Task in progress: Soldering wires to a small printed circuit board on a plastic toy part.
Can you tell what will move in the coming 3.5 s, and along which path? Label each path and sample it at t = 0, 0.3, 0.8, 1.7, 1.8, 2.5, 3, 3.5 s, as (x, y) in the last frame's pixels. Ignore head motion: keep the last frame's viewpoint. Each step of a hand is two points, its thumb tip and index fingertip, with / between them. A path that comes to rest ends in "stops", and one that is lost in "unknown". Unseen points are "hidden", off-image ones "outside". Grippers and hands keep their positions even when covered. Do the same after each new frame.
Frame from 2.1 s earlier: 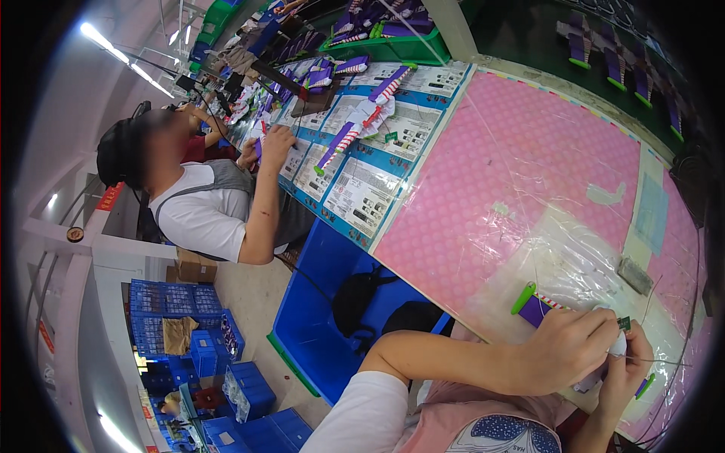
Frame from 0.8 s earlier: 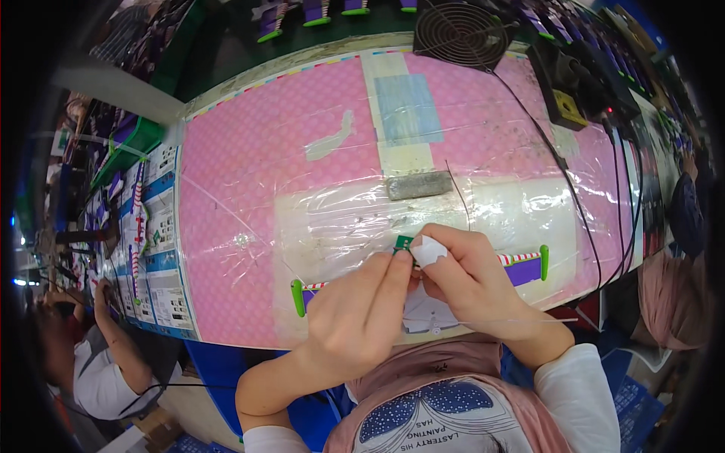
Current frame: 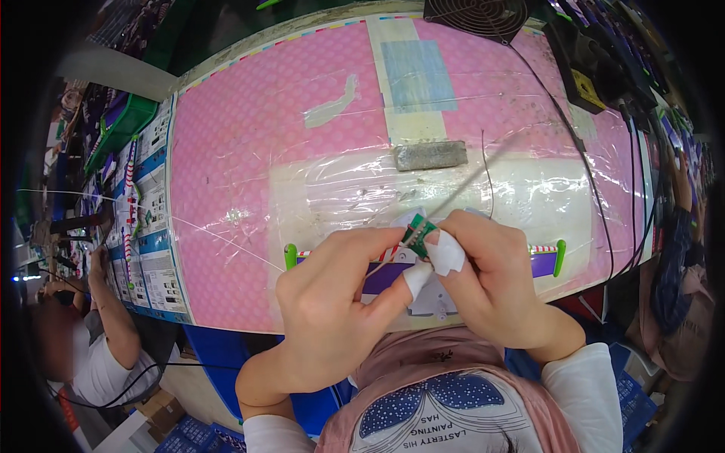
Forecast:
small green circuit board: (419, 234) (418, 241) (419, 268) (430, 266) (428, 262) (415, 236) (373, 280) (403, 175)
thin silver solder wire: (387, 258) (248, 261) (315, 218) (389, 224) (256, 268) (450, 329) (283, 297) hidden
left hand: (405, 273)/(394, 233) (409, 280)/(396, 239) (410, 307)/(402, 266) (413, 306)/(399, 265) (417, 298)/(402, 260) (388, 269)/(396, 248) (357, 291)/(355, 279) (390, 188)/(389, 177)
right hand: (435, 251)/(431, 243) (434, 264)/(427, 247) (430, 288)/(429, 272) (438, 282)/(433, 267) (439, 281)/(434, 269) (435, 252)/(430, 252) (501, 222)/(509, 222) (493, 213)/(492, 203)

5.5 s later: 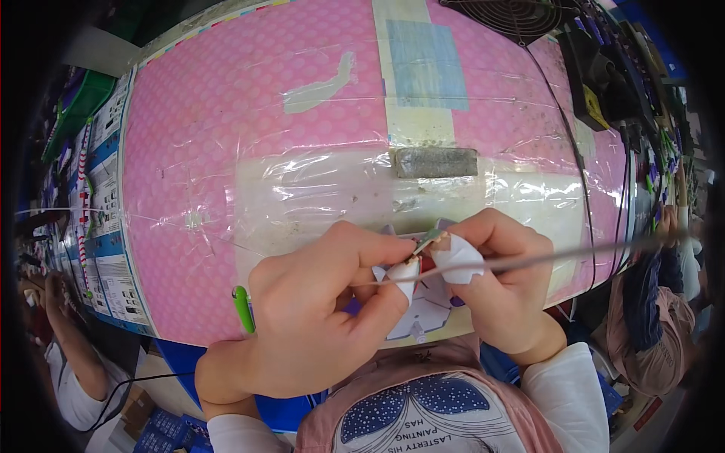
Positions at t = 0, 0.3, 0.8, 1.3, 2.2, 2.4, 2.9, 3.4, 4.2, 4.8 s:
small green circuit board: (426, 241) (426, 239) (424, 239) (430, 239) (427, 241) (431, 237) (436, 237) (447, 245) (425, 169) (425, 169)
thin silver solder wire: (397, 280) (399, 296) (396, 246) (412, 285) (395, 269) (399, 285) (245, 238) (453, 336) hidden hidden
black soldering iron: (614, 99) (614, 99) (614, 99) (614, 99) (614, 99) (614, 99) (614, 99) (614, 99) (614, 99) (534, 186)
left hand: (399, 269)/(395, 247) (401, 270)/(400, 253) (397, 263)/(395, 246) (398, 272)/(399, 247) (399, 266)/(398, 247) (399, 267)/(401, 247) (408, 274)/(417, 249) (421, 286)/(433, 267) (381, 206)/(376, 160) (137, 316)/(161, 224)
right hand: (439, 254)/(435, 249) (438, 255)/(432, 251) (448, 247)/(438, 246) (444, 251)/(435, 248) (446, 249)/(438, 243) (443, 248)/(437, 241) (453, 243)/(438, 246) (460, 251)/(448, 247) (556, 88)/(541, 88) (590, 201)/(556, 180)

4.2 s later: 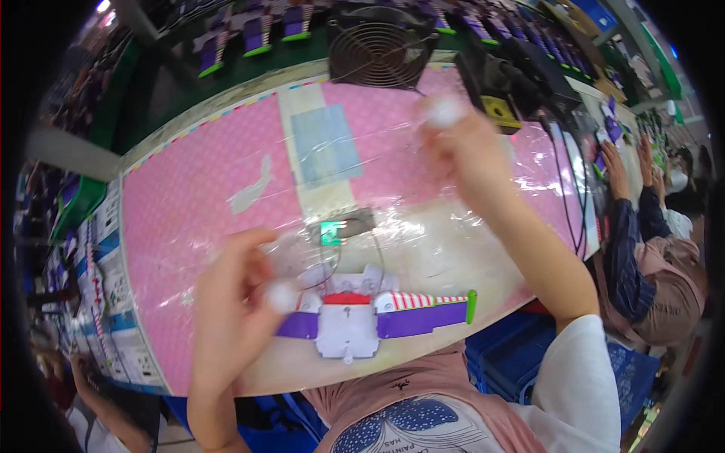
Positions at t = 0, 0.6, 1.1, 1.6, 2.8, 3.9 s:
purple and white toy wing assembly: (348, 317) (348, 317) (348, 317) (348, 317) (348, 317) (158, 101)
small green circuit board: (331, 233) (331, 233) (331, 233) (331, 233) (331, 233) (203, 56)
thin silver solder wire: hidden hidden (293, 280) (291, 272) (152, 305) hidden
black soldering iron: (530, 96) (452, 212) (441, 234) (428, 237) (525, 193) (523, 96)
left hand: (289, 272)/(280, 242) (155, 340)/(163, 298) (274, 306)/(265, 297) (273, 300)/(264, 291) (237, 297)/(229, 286) (160, 230)/(173, 215)
right hand: (432, 122)/(426, 125) (496, 209)/(459, 202) (473, 215)/(456, 228) (458, 217)/(443, 231) (565, 181)/(545, 187) (195, 124)/(191, 131)

